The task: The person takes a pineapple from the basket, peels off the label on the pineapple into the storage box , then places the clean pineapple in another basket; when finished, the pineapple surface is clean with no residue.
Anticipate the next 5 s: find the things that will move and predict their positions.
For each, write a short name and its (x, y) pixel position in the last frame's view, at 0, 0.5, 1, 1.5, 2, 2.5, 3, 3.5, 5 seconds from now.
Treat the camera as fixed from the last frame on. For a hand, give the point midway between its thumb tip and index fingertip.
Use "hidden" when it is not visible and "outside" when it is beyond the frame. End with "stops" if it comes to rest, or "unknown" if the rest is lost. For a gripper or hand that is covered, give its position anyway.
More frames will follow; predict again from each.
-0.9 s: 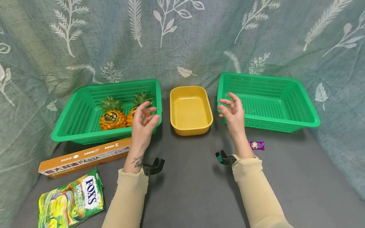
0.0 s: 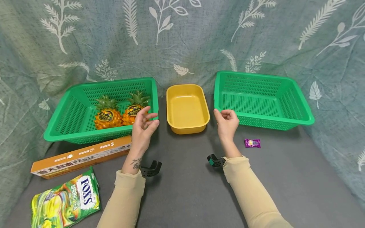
small orange pineapple: (134, 113) (134, 113) (134, 113) (134, 113) (134, 113) (139, 114) (138, 113) (137, 112) (167, 136)
round black and gold sticker label: (134, 111) (134, 111) (134, 111) hidden hidden hidden hidden (134, 111) (145, 133)
left hand: (148, 113) (147, 113) (145, 111) (124, 97) (129, 97) (133, 109) (132, 112) (130, 112) (148, 133)
right hand: (210, 112) (215, 114) (218, 113) stops

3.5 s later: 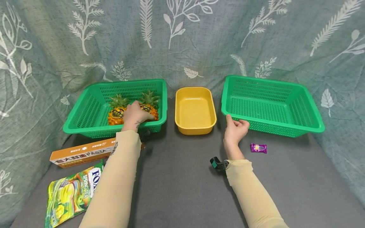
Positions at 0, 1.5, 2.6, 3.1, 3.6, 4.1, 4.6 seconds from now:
small orange pineapple: (148, 110) (173, 129) (180, 162) (180, 164) (181, 162) (181, 164) (187, 160)
round black and gold sticker label: (145, 110) (154, 130) (168, 159) (171, 160) (173, 158) (174, 163) (179, 155)
left hand: (141, 111) (157, 131) (167, 161) (169, 162) (168, 157) (166, 164) (168, 157)
right hand: (225, 116) (225, 116) (225, 116) (226, 122) (207, 143) (199, 153) (202, 148)

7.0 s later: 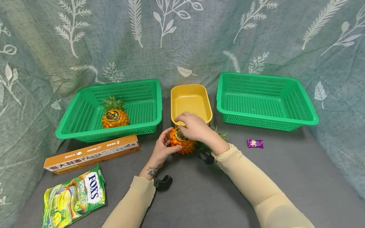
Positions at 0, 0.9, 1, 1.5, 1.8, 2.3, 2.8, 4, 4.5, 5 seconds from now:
round black and gold sticker label: (181, 134) (180, 135) (181, 135) (187, 118) (194, 97) (194, 103) (192, 122) stops
left hand: (170, 136) (170, 136) (170, 136) (170, 136) (170, 136) (170, 136) (170, 136) (162, 131) (152, 128) (144, 125)
right hand: (170, 124) (173, 128) (173, 129) (184, 119) (191, 100) (192, 108) (189, 109) (172, 140) stops

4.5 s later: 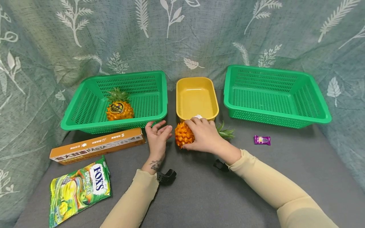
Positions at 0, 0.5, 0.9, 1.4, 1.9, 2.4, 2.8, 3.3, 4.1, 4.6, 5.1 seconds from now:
small orange pineapple: (188, 135) (187, 135) (187, 135) (188, 137) (191, 144) (209, 160) (215, 160) (214, 159) stops
left hand: (157, 122) (149, 119) stops
right hand: (177, 133) (175, 134) (174, 135) (175, 140) (177, 145) (200, 167) (208, 168) (202, 164) (207, 154) stops

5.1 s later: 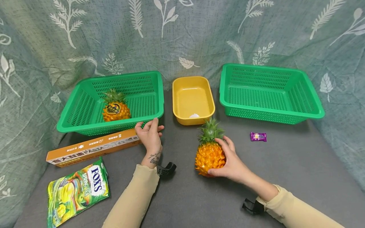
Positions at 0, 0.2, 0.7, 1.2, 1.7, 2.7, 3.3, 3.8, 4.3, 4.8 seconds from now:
small orange pineapple: (210, 155) (211, 154) (214, 156) (222, 150) (235, 111) (241, 87) (240, 95) stops
right hand: (204, 153) (204, 155) (207, 155) (216, 151) (232, 114) (232, 85) (230, 90) (228, 82) (228, 90) (221, 106)

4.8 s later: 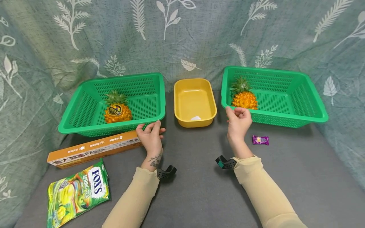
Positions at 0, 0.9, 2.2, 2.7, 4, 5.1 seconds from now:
left hand: (145, 120) (146, 121) (113, 85) (108, 79) (114, 107) (113, 105)
right hand: (223, 109) (230, 110) stops

